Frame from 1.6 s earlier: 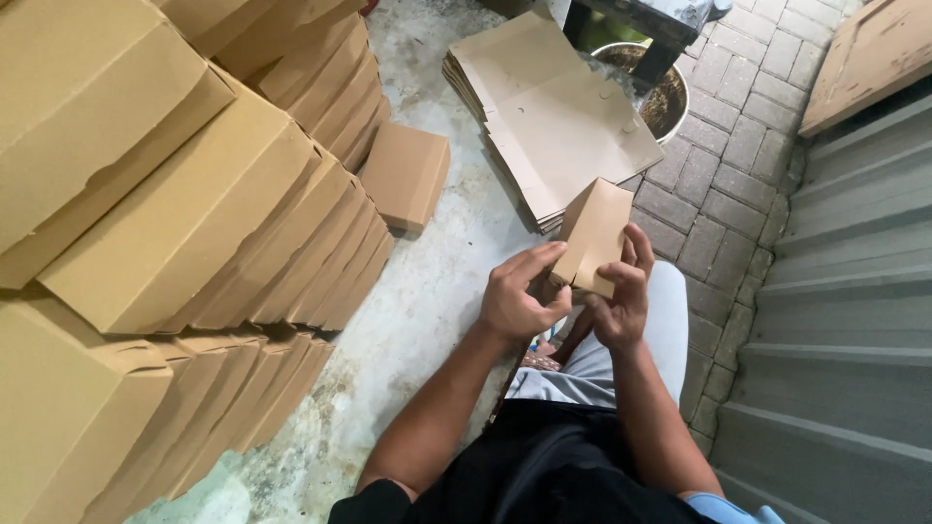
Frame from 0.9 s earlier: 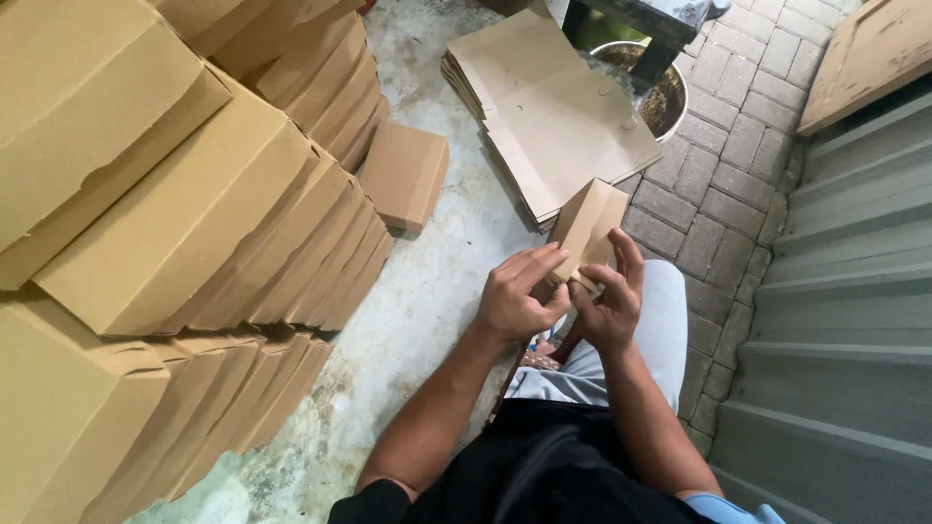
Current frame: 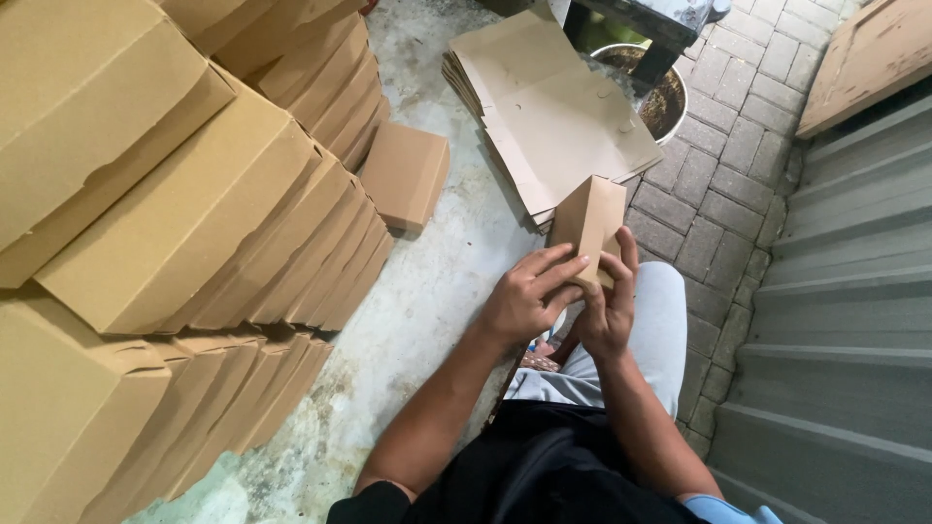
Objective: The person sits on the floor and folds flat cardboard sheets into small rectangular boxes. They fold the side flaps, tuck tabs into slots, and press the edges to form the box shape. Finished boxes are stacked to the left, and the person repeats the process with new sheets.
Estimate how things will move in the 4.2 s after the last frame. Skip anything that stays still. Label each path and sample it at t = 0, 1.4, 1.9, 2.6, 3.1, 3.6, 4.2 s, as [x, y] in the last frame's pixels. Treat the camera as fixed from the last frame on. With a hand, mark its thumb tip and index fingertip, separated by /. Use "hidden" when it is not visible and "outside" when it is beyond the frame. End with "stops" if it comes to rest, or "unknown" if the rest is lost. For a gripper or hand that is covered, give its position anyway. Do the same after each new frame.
small brown cardboard box: [588, 233] [606, 285] [599, 292] [614, 290] [619, 283] [613, 278] [607, 271]
left hand: [579, 287]/[588, 260] [609, 343]/[608, 287] [588, 321]/[601, 256] [587, 340]/[602, 272] [594, 343]/[584, 253] [587, 339]/[581, 253] [588, 332]/[583, 254]
right hand: [591, 282]/[598, 252] [633, 266]/[631, 240] [611, 270]/[618, 233] [649, 284]/[651, 247] [658, 282]/[667, 248] [671, 288]/[663, 250] [662, 271]/[660, 238]

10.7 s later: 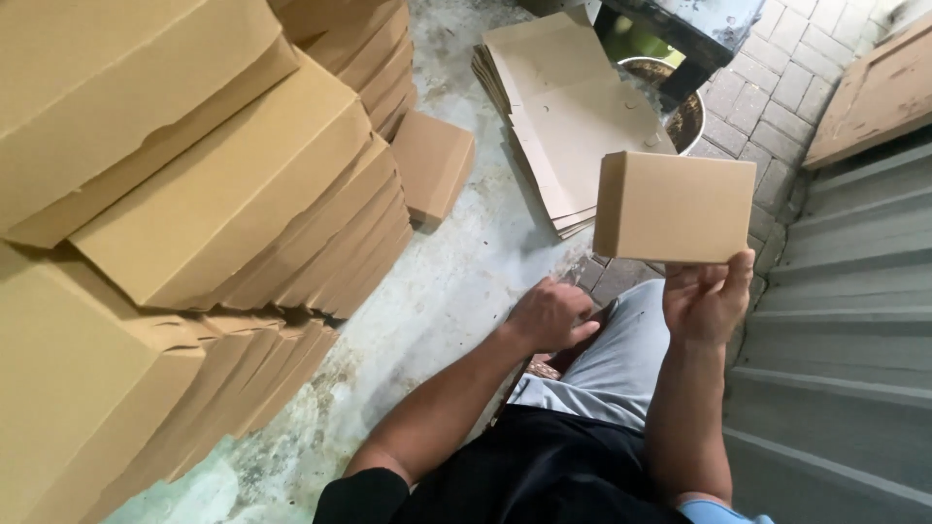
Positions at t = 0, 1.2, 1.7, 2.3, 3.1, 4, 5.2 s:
small brown cardboard box: [676, 208] [428, 148] stops
left hand: [596, 329]/[582, 320] [588, 325]/[569, 327] [585, 330]/[571, 330] [580, 333]/[570, 330] [574, 341]/[569, 333] [562, 266]/[543, 225] [559, 271]/[539, 224]
right hand: [750, 253]/[731, 221] [448, 173]/[480, 121] [450, 189]/[483, 142] [458, 189]/[486, 148] [466, 191]/[491, 153] [578, 226]/[571, 214] [557, 234]/[552, 216]

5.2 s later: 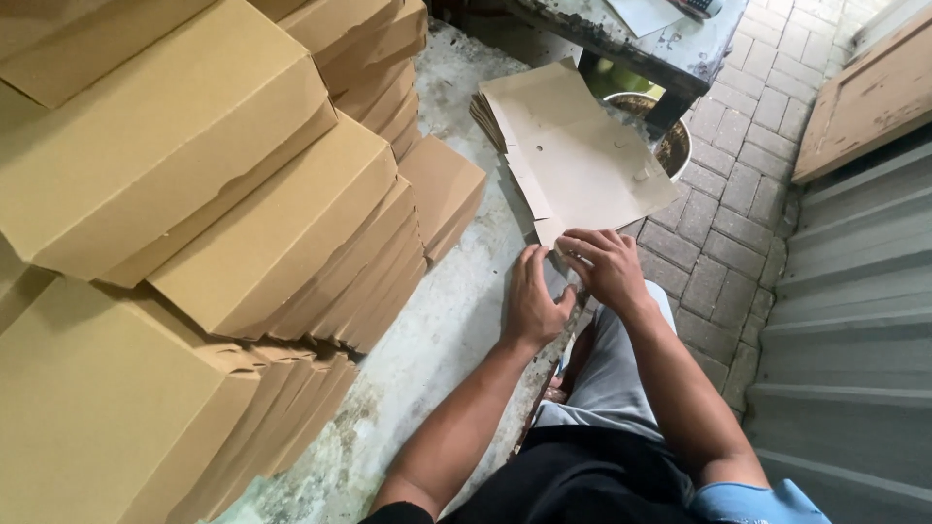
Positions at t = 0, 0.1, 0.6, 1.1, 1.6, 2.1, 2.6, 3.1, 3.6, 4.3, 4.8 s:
die-cut cardboard sheet: [574, 154] [575, 154] [577, 153] [576, 154] [577, 176] [579, 185] [577, 189] [578, 191] [589, 208] [584, 210] [588, 222]
left hand: [570, 291]/[547, 248] [572, 291]/[547, 248] [574, 291]/[544, 245] [575, 291]/[544, 246] [567, 278]/[547, 244] [576, 289]/[571, 253] [567, 288]/[553, 245] [533, 273]/[529, 243] [575, 293]/[546, 245] [522, 256]/[500, 235] [613, 328]/[595, 270]
right hand: [564, 257]/[557, 241] [562, 257]/[557, 243] [576, 243]/[573, 240] [579, 242]/[580, 243] [586, 260]/[584, 264] [571, 278]/[571, 271] [580, 266]/[577, 259] [674, 237]/[672, 230] [560, 285]/[562, 280] [655, 257]/[636, 254] [643, 254]/[648, 239]

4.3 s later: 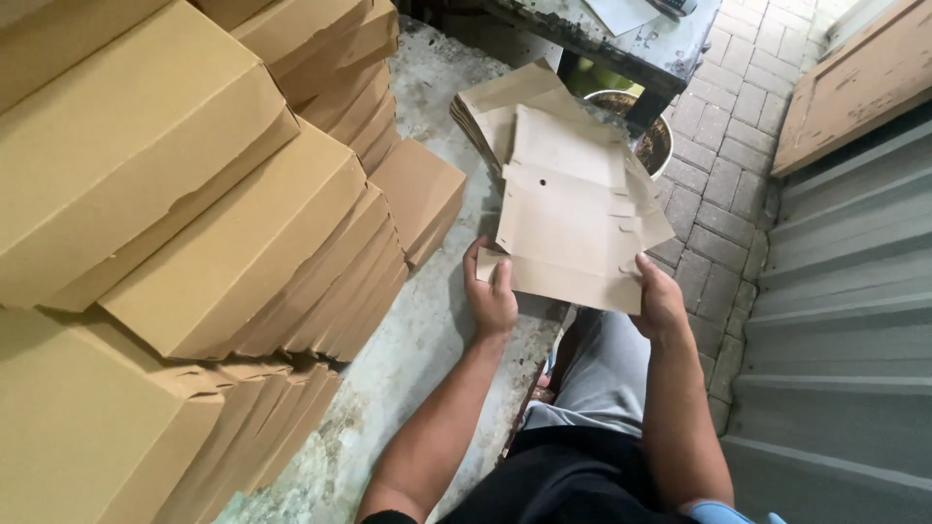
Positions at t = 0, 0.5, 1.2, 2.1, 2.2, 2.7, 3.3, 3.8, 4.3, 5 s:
die-cut cardboard sheet: [566, 211] [572, 222] [560, 198] [545, 198] [545, 194] [543, 195] [540, 194] [540, 200] [597, 212] [578, 196]
left hand: [506, 259]/[483, 239] [598, 330]/[579, 272] [572, 294]/[571, 289] [562, 289]/[568, 279] [562, 288]/[566, 277] [562, 290]/[563, 276] [556, 282]/[569, 275] [559, 287]/[576, 274] [530, 266]/[505, 241] [537, 270]/[533, 262]
right hand: [639, 256]/[621, 253] [627, 254]/[631, 238] [613, 263]/[627, 231] [570, 290]/[600, 251] [568, 290]/[597, 250] [569, 288]/[598, 249] [566, 289]/[568, 284] [566, 288]/[574, 284] [669, 265]/[670, 254] [552, 317]/[565, 279]

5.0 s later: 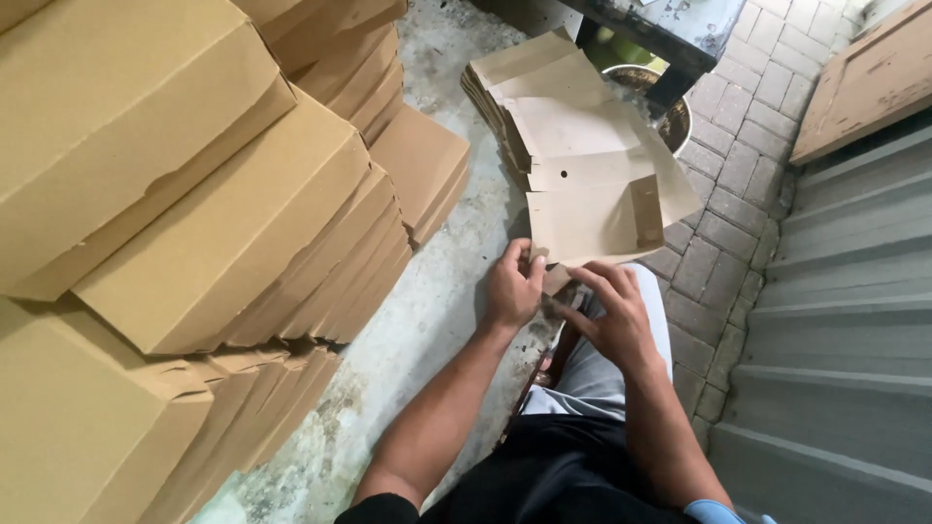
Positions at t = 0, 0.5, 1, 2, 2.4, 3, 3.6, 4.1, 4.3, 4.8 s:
die-cut cardboard sheet: [590, 182] [597, 180] [598, 189] [603, 191] [596, 196] [593, 197] [593, 219] [539, 230] [537, 233] [524, 232]
left hand: [541, 257]/[537, 248] [525, 249]/[533, 254] [552, 266]/[548, 271] [567, 277]/[559, 280] [577, 288]/[563, 287] [519, 252]/[511, 259] [555, 269]/[556, 254] [579, 288]/[572, 272] [575, 290]/[570, 274] [565, 286]/[564, 278]
right hand: [554, 307]/[570, 269] [578, 277]/[581, 285] [590, 273]/[590, 277] [578, 274]/[581, 268] [577, 285]/[564, 267] [653, 249]/[673, 233] [591, 282]/[635, 242] [551, 306]/[568, 284] [556, 305]/[560, 292] [559, 304]/[589, 275]

